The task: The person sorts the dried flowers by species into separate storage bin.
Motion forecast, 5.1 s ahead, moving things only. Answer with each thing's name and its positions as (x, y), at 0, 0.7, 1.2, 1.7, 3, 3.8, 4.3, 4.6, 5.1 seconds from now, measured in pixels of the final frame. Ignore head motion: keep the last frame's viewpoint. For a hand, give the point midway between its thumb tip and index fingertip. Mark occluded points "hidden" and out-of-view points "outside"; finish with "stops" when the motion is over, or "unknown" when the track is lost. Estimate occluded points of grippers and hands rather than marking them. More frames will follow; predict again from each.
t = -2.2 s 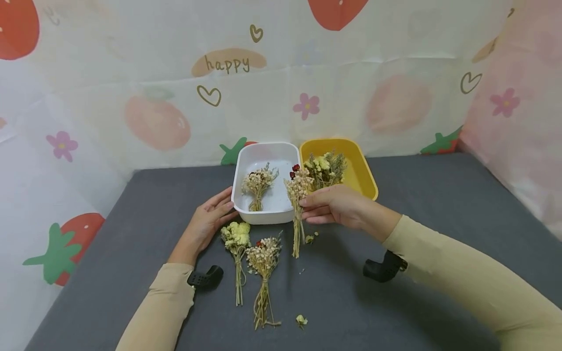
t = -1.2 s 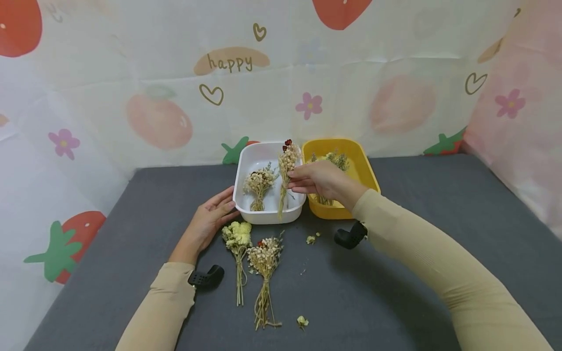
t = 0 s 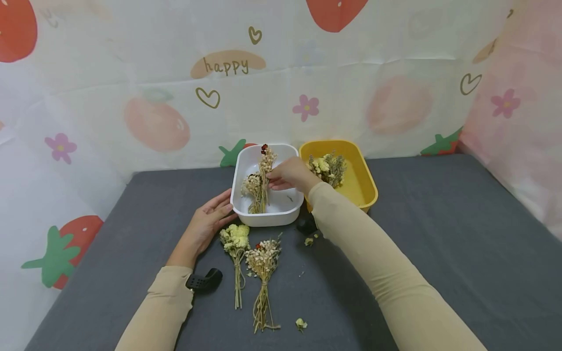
slim cream dried flower bunch with red buds: (265, 173) (267, 178) (270, 180) (278, 187) stops
right hand: (265, 178) (267, 183) (271, 180) (268, 192) (274, 263) (262, 266) (258, 262) (259, 261) (270, 260)

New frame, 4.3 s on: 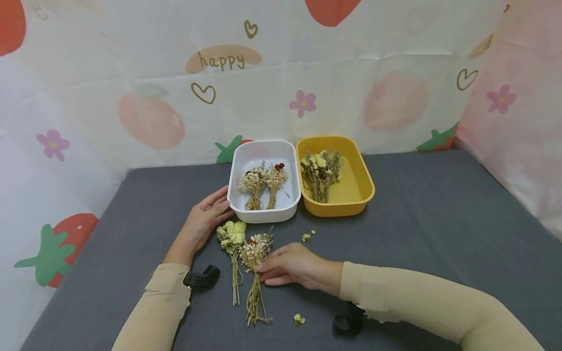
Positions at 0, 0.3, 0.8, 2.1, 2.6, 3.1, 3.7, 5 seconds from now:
full cream dried flower bunch with red buds: (257, 268) (257, 267) (265, 269) (268, 174) (267, 173) (266, 177) (265, 180) (271, 184)
right hand: (256, 260) (256, 258) (267, 257) (271, 173) (270, 168) (268, 172) (266, 178) (267, 183)

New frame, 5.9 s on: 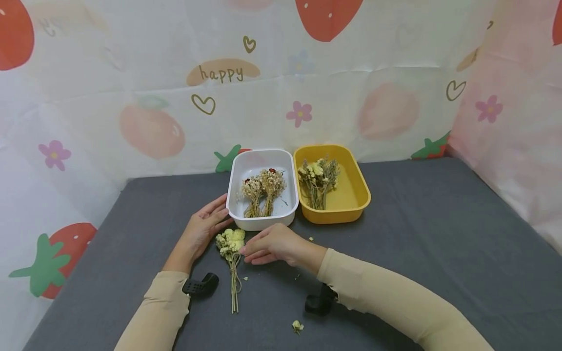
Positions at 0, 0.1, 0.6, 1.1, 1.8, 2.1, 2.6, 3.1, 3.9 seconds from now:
yellow dried flower bunch: (233, 258) (233, 258) (233, 258) (232, 259) (232, 258) (235, 258) (252, 267) (287, 223) (323, 178)
right hand: (242, 244) (239, 250) (230, 260) (231, 261) (231, 261) (234, 260) (253, 266) (287, 230) (317, 185)

